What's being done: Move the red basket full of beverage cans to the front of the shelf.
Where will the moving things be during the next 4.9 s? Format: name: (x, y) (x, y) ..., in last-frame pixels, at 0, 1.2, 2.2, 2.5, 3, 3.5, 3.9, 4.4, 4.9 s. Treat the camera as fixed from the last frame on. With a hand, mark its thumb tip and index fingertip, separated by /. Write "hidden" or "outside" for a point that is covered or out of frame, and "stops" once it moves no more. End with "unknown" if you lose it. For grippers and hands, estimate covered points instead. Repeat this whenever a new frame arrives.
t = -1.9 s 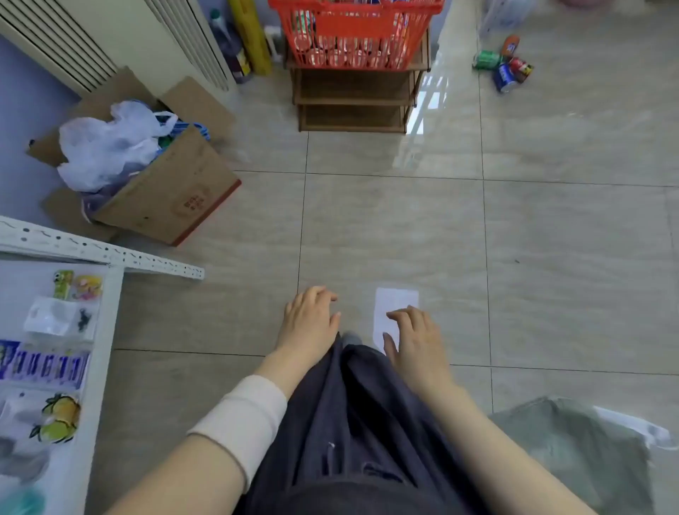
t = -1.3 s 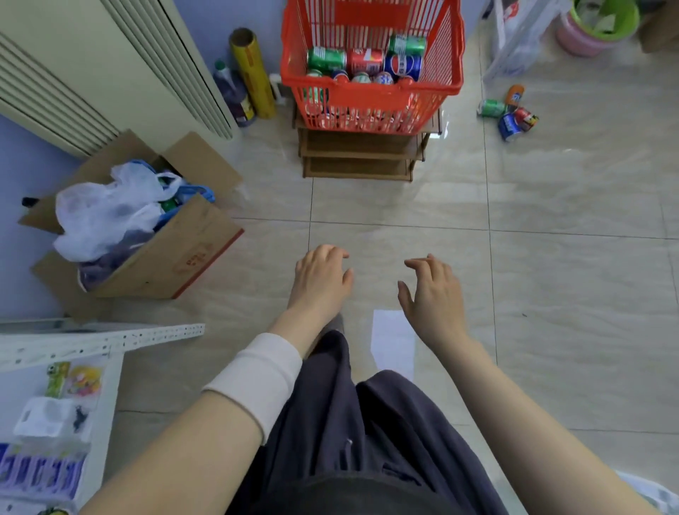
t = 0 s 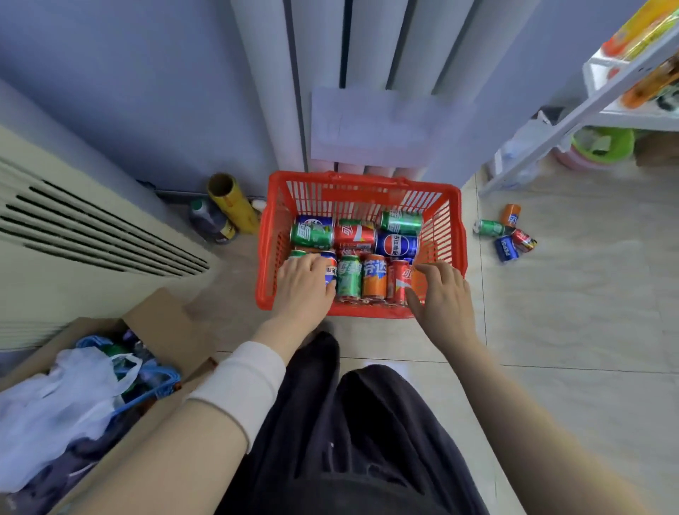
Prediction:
red plastic basket: (363, 242) (361, 263) (371, 273) (396, 289) (470, 323) (580, 347) (653, 353) outside outside
left hand: (332, 276)/(327, 255) (263, 218)/(264, 235) (285, 208)/(286, 233) (327, 203)/(322, 222) (435, 225)/(420, 242) (573, 235)/(547, 247) (670, 236)/(642, 244) outside outside
right hand: (409, 290)/(420, 272) (453, 228)/(451, 246) (476, 239)/(469, 263) (521, 282)/(506, 306) (622, 356)/(592, 372) outside outside outside outside

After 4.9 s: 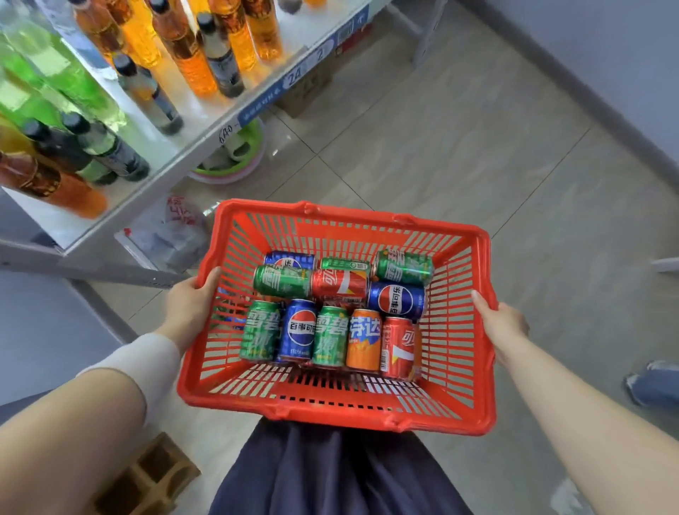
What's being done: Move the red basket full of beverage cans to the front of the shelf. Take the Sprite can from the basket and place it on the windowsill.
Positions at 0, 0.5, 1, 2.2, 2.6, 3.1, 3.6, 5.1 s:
red plastic basket: (339, 315) (347, 223) (342, 186) (307, 177) (307, 182) stops
green Sprite can: (282, 280) (282, 280) (282, 280) (282, 280) (282, 280) (282, 280) (282, 280) (265, 224)
green Sprite can: (330, 337) (330, 337) (330, 337) (330, 337) (330, 337) (330, 337) (330, 337) (335, 244)
left hand: (219, 264)/(220, 281) (226, 195)/(230, 219) (236, 187)/(241, 210) (248, 198)/(253, 213) (251, 208)/(255, 224) (252, 214)/(254, 226) (285, 206)/(282, 211) (266, 185)/(264, 204)
right hand: (474, 287)/(474, 307) (454, 172)/(459, 199) (420, 120)/(426, 140) (339, 126)/(348, 133) (335, 131)/(345, 137) (340, 135)/(349, 132) (334, 181)/(332, 154) (311, 211)/(305, 197)

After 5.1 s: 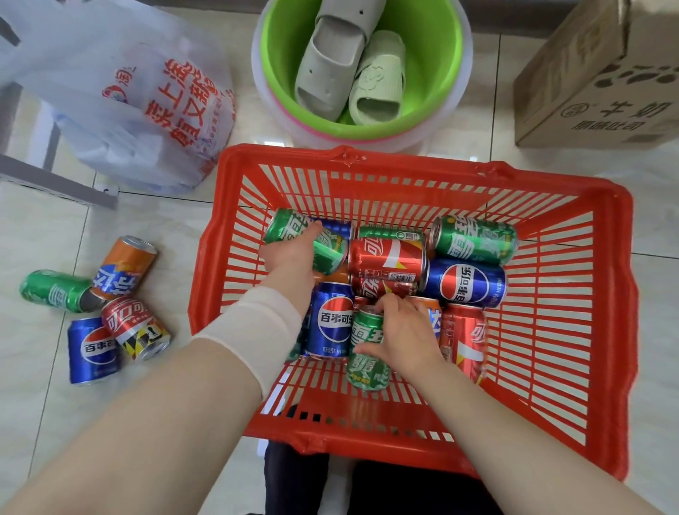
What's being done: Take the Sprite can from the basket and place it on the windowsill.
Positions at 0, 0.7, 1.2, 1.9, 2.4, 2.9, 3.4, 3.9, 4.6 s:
green Sprite can: (308, 240) (294, 328) hidden hidden hidden hidden hidden hidden hidden
left hand: (325, 214)/(291, 238) (295, 325)/(295, 307) unknown

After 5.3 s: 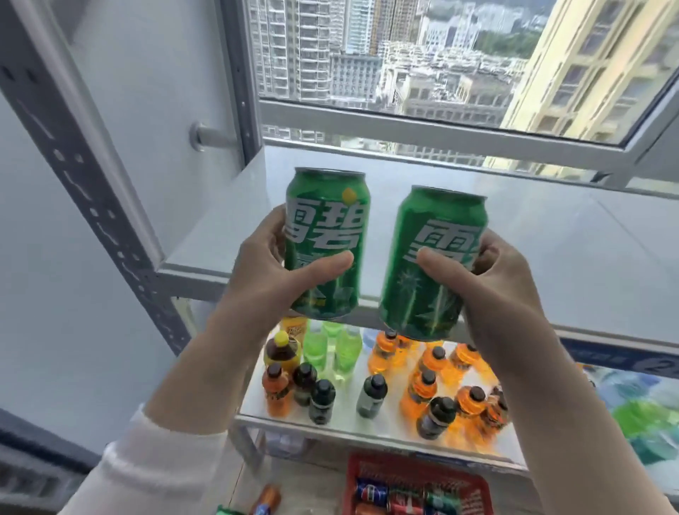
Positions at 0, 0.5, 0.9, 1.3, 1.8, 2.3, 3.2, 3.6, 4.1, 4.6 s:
green Sprite can: (326, 242) (305, 120) (305, 131) (297, 135) (295, 135) (296, 136) (294, 145) stops
green Sprite can: (433, 263) (381, 139) (357, 133) (339, 131) (332, 137) (332, 139) (334, 147) stops
left hand: (349, 269)/(330, 217) (323, 134)/(305, 108) (317, 146)/(301, 115) (309, 150)/(291, 121) (307, 156)/(292, 120) (301, 163)/(297, 132) (299, 172)/(297, 136) (300, 173)/(293, 138) (300, 174)/(293, 140) (302, 180)/(266, 138)
right hand: (409, 272)/(423, 241) (361, 136)/(384, 115) (340, 136)/(365, 111) (324, 137)/(346, 112) (315, 145)/(342, 116) (322, 159)/(338, 135) (324, 170)/(340, 141) (323, 170)/(339, 142) (323, 171)/(340, 143) (338, 193)/(377, 154)

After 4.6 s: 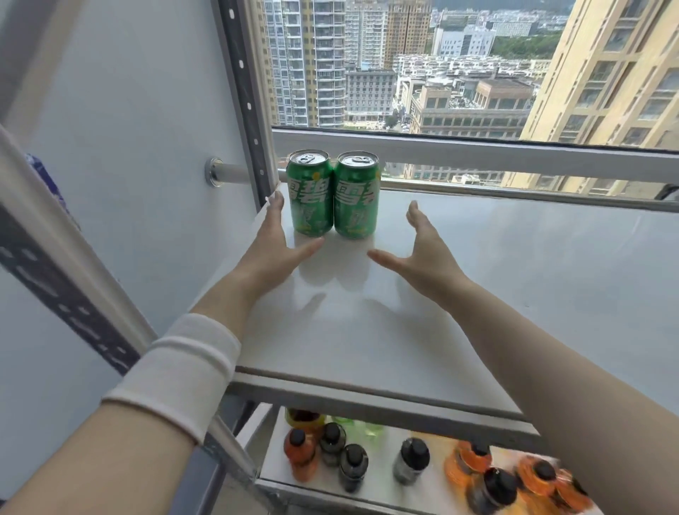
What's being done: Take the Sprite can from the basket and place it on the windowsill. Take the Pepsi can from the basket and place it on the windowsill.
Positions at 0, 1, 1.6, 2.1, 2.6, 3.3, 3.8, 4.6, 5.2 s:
left hand: (323, 238)/(279, 190) outside outside outside outside outside outside outside outside
right hand: (368, 252)/(414, 200) outside outside outside outside outside outside outside outside

